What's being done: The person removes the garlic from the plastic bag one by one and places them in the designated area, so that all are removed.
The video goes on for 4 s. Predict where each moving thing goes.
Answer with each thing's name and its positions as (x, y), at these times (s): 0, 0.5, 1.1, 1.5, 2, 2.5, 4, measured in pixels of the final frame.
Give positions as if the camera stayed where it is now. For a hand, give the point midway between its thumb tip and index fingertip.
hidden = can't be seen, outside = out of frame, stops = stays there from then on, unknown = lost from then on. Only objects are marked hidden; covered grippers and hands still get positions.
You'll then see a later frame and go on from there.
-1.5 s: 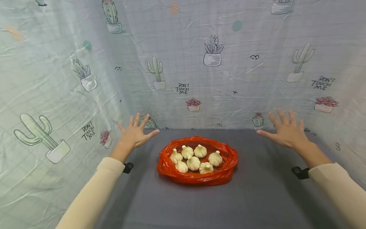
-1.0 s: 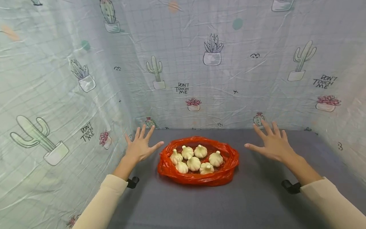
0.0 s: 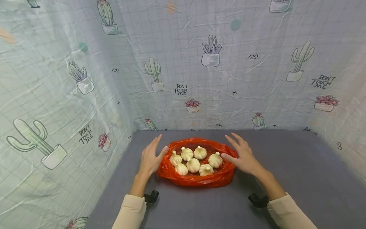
left hand: (163, 142) (159, 142) (163, 148) (163, 151) stops
right hand: (223, 146) (219, 146) (216, 149) (215, 152) (215, 155) (214, 157) (214, 160)

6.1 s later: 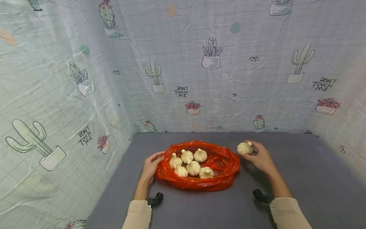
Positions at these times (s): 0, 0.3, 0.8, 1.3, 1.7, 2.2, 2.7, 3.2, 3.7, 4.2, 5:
right hand: (243, 148) (246, 150) (248, 152) (246, 152) (246, 151) (246, 151) (248, 148) (239, 142) (218, 153) (206, 167) (204, 174)

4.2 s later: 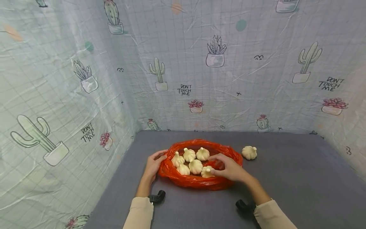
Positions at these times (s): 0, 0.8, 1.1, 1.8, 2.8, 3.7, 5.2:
white garlic bulb: (208, 172) (208, 173) (208, 172) (211, 169) (220, 159) (235, 149) (265, 143)
right hand: (208, 166) (206, 173) (207, 173) (210, 168) (218, 159) (234, 148) (265, 140)

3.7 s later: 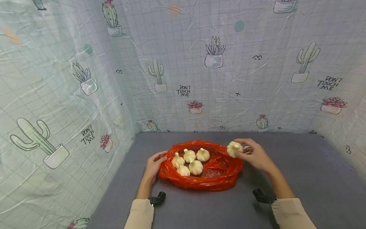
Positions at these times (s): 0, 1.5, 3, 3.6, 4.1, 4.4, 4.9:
white garlic bulb: (234, 149) (264, 143) (266, 152) (265, 154) (265, 154) (264, 151) (264, 151)
right hand: (234, 148) (265, 140) (267, 150) (265, 151) (265, 151) (267, 150) (267, 141)

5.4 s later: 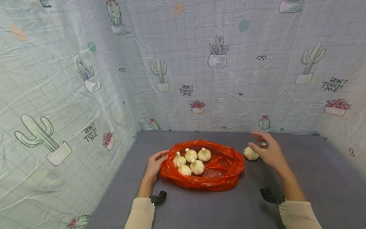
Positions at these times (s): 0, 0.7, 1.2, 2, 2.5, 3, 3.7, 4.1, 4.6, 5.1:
white garlic bulb: (197, 167) (197, 167) (197, 167) (197, 167) (197, 167) (200, 164) (210, 166) (216, 165) (228, 162) (235, 158)
right hand: (249, 138) (205, 163) (199, 167) (194, 167) (194, 167) (197, 164) (207, 166) (215, 165) (227, 162) (234, 158)

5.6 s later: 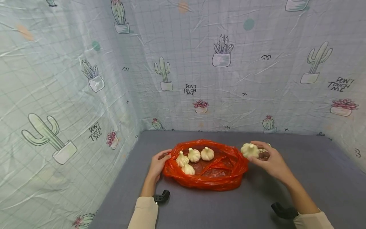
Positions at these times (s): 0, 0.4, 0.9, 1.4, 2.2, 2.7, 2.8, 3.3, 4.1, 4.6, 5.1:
white garlic bulb: (249, 151) (265, 145) (281, 143) (288, 145) (291, 150) (291, 155) (291, 155) (290, 158) stops
right hand: (250, 151) (266, 144) (281, 140) (288, 143) (292, 148) (292, 154) (292, 154) (291, 156) (290, 156) (292, 153) (280, 145)

